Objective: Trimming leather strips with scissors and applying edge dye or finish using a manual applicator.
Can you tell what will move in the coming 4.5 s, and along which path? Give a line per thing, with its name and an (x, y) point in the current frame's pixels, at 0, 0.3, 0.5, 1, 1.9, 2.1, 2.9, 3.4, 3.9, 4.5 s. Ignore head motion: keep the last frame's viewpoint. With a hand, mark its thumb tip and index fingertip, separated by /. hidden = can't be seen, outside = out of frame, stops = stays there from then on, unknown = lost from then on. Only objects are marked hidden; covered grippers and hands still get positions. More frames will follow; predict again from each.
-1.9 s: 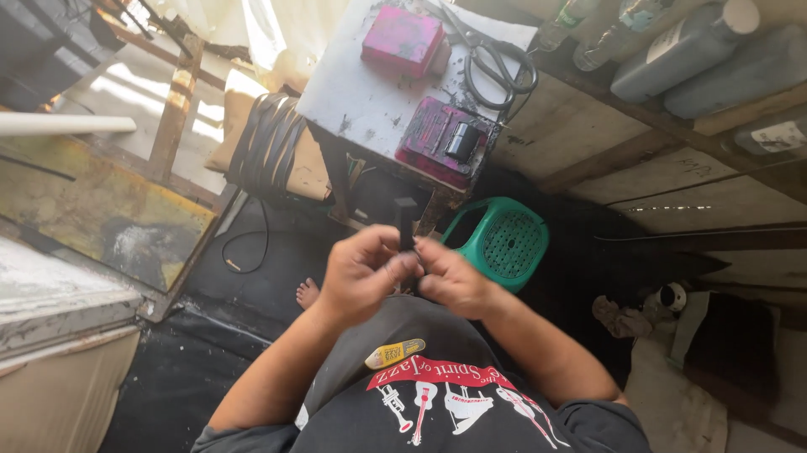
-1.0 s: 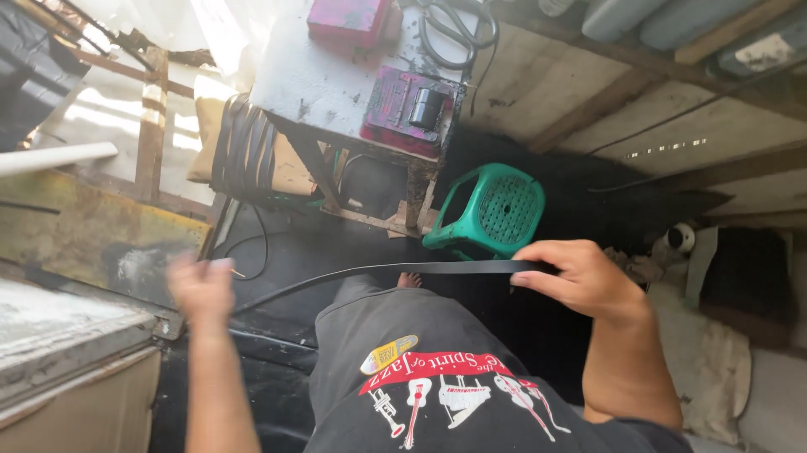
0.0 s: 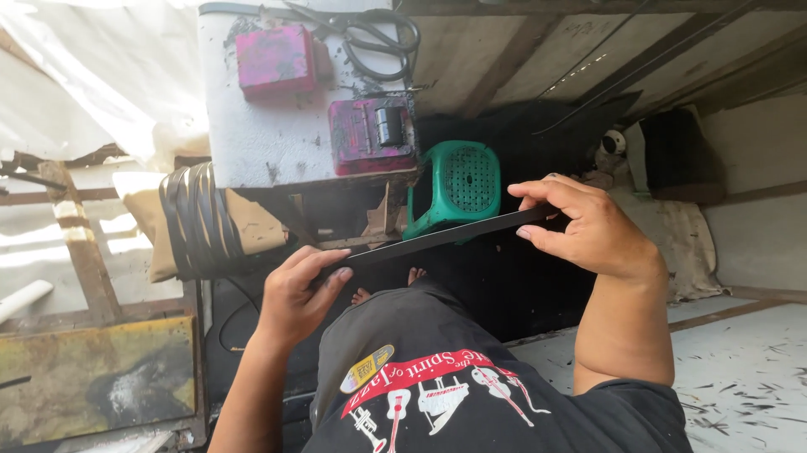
long black leather strip: (429, 240) (407, 214) (389, 209) (343, 147) (347, 141) (333, 136) (265, 127) (270, 130) (239, 149) (242, 144)
left hand: (346, 270)/(347, 253) (315, 266)/(316, 251) (299, 264)/(302, 247) (268, 227)/(284, 213) (268, 183)/(287, 169) (249, 169)/(257, 167) (163, 148)/(158, 152) (204, 167)/(208, 136) (339, 132)/(347, 117) (360, 124)/(364, 121)
right hand: (522, 229)/(513, 198) (504, 220)/(490, 205) (485, 198)/(474, 191) (428, 126)/(426, 123) (389, 115)/(398, 112) (390, 113)/(395, 106) (386, 110)/(367, 110) (380, 117)/(364, 118) (379, 117)/(367, 118) (399, 116)/(391, 119)

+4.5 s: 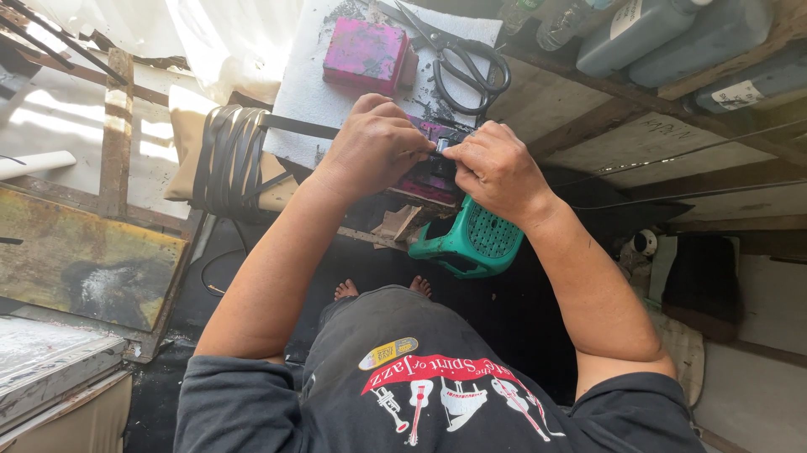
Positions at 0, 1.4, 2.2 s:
long black leather strip: (303, 127) (482, 168) (517, 183)
right hand: (458, 159)/(450, 159) (607, 206)/(598, 208) (696, 252)/(689, 249)

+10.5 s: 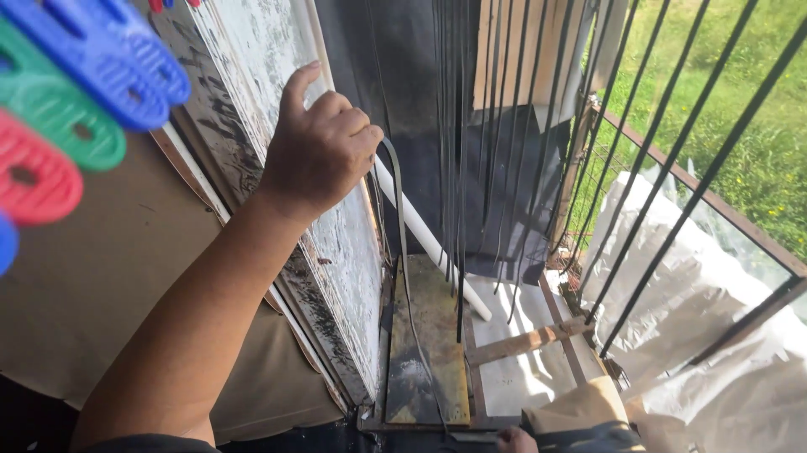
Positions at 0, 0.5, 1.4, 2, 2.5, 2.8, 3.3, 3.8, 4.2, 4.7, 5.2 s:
long black leather strip: (406, 277) (406, 219) (390, 213) (378, 213) (386, 202) (384, 201) (370, 198) (373, 173) (379, 173) (383, 171) (375, 158)
left hand: (360, 123)/(363, 142) (384, 118)/(380, 129) outside outside outside outside outside outside outside outside outside
right hand: (497, 439)/(498, 436) (435, 176)/(431, 166) (376, 112)/(374, 103) (374, 85)/(373, 76) (368, 74)/(364, 63) (366, 66)/(362, 55) (360, 54)/(355, 45) (359, 39)/(358, 32) (363, 35)/(361, 34) (359, 22)/(357, 17) outside

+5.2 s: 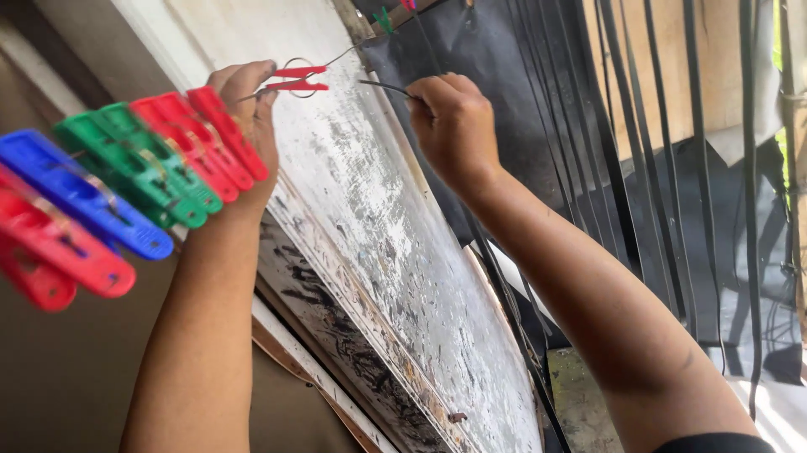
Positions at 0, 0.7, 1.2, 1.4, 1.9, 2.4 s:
long black leather strip: (512, 315) (475, 309) (474, 304) (474, 301) (469, 301) (476, 303)
red plastic clothespin: (296, 79) (306, 87) (305, 90) (305, 91) (327, 80) (327, 80)
left hand: (271, 90)/(270, 66) (286, 91)/(283, 66) (278, 93)/(282, 70) (281, 93)/(285, 68) (290, 115)/(253, 51) (359, 319)/(313, 295)
right hand: (420, 99)/(410, 98) (387, 103)/(382, 113) (385, 114)/(379, 123) (382, 117)/(377, 124) (361, 139)/(349, 120) (374, 116)/(365, 102)

